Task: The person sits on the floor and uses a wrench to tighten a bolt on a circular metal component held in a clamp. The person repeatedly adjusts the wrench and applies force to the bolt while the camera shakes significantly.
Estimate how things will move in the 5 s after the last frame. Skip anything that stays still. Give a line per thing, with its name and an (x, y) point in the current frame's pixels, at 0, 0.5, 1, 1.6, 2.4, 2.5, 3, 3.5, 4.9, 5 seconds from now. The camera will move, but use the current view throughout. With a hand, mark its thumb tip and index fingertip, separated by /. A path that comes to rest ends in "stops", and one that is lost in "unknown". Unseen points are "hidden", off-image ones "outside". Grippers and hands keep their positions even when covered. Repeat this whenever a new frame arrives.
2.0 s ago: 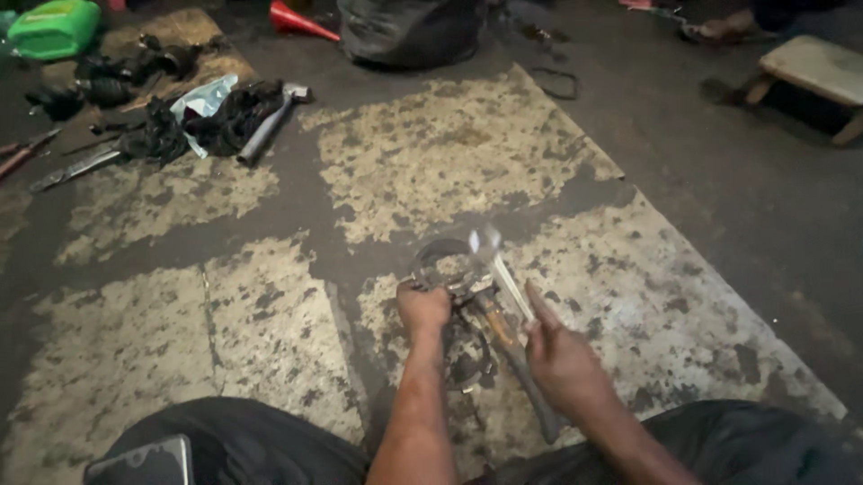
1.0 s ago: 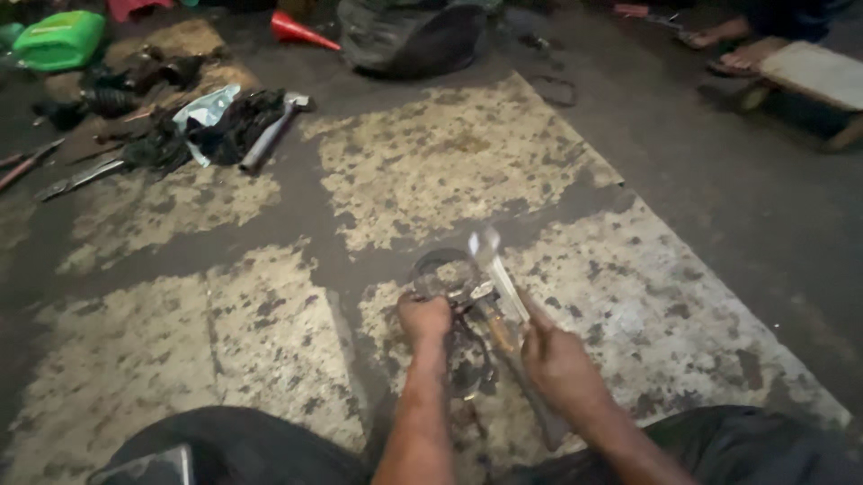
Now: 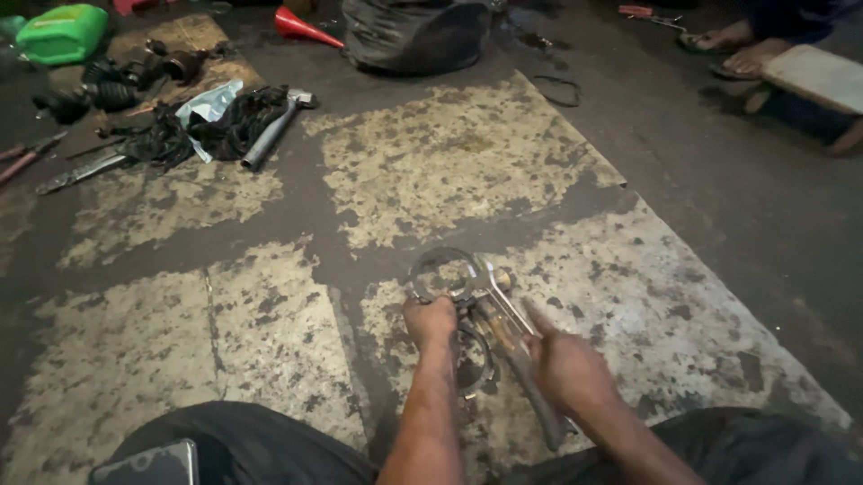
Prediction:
silver open-end wrench: (519, 323) (536, 272) (520, 291) (531, 277) (515, 282) (515, 312) (516, 285) (519, 320) (527, 275) (515, 328)
right hand: (529, 340)/(530, 297) (548, 321)/(551, 294) (535, 331)/(535, 292) (542, 317)/(542, 286) (523, 317)/(524, 274) (517, 324)/(515, 277) (529, 331)/(521, 296) (532, 329)/(522, 293) (534, 331)/(534, 293) (525, 337)/(520, 306)

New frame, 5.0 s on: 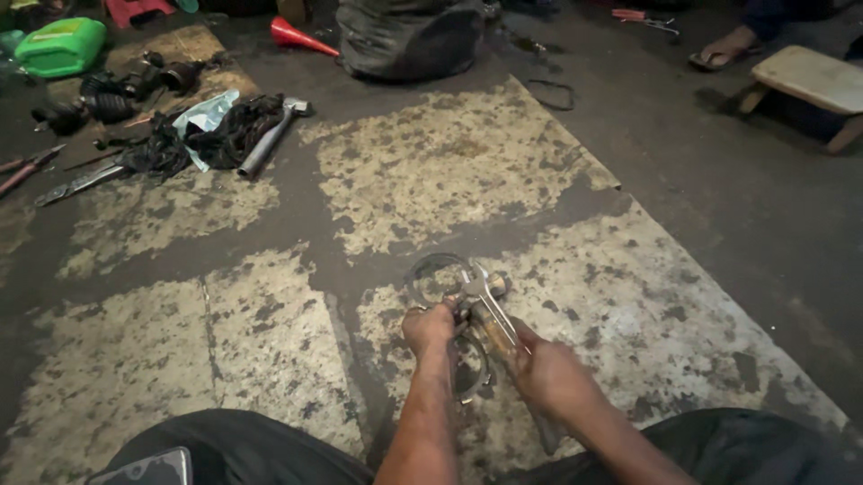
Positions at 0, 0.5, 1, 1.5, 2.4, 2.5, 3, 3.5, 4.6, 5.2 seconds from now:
silver open-end wrench: (511, 333) (513, 296) (523, 274) (510, 327) (519, 276) (508, 305) (515, 285) (511, 329) (511, 311) (517, 307)
right hand: (521, 342)/(516, 311) (532, 336)/(530, 295) (528, 328)/(529, 287) (524, 340)/(515, 300) (532, 329)/(532, 291) (528, 330)/(520, 287) (531, 330)/(528, 298) (521, 344)/(512, 300) (522, 336)/(516, 298) (521, 321)/(523, 288)

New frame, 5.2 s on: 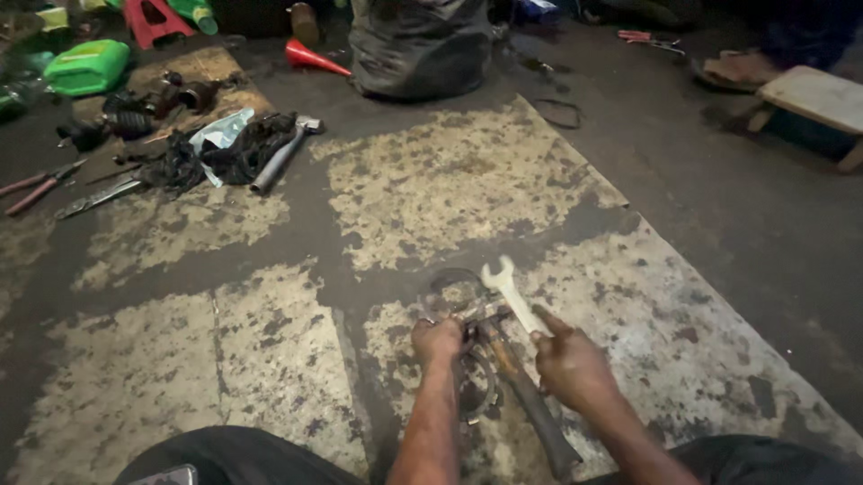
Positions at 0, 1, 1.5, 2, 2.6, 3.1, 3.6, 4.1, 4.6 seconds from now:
silver open-end wrench: (530, 321) (539, 323) (519, 327) (524, 304) (528, 310) (550, 303) (527, 331) (538, 307) (532, 300)
circular metal band clamp: (452, 295) (456, 289) (454, 287) (452, 285) (452, 286) (454, 288) (448, 290) (448, 277) (448, 289)
left hand: (458, 315)/(452, 315) (450, 299)/(423, 298) (447, 301)/(423, 300) (448, 300)/(418, 299) (447, 301)/(419, 299) (448, 301)/(422, 302) (435, 309)/(426, 312) (443, 306)/(435, 310) (447, 307)/(429, 314)
right hand: (534, 335)/(536, 302) (551, 352)/(545, 322) (534, 354)/(526, 315) (538, 345)/(533, 312) (541, 344)/(537, 310) (556, 329)/(558, 300) (546, 349)/(539, 329) (548, 343)/(555, 317) (546, 346)/(544, 316)

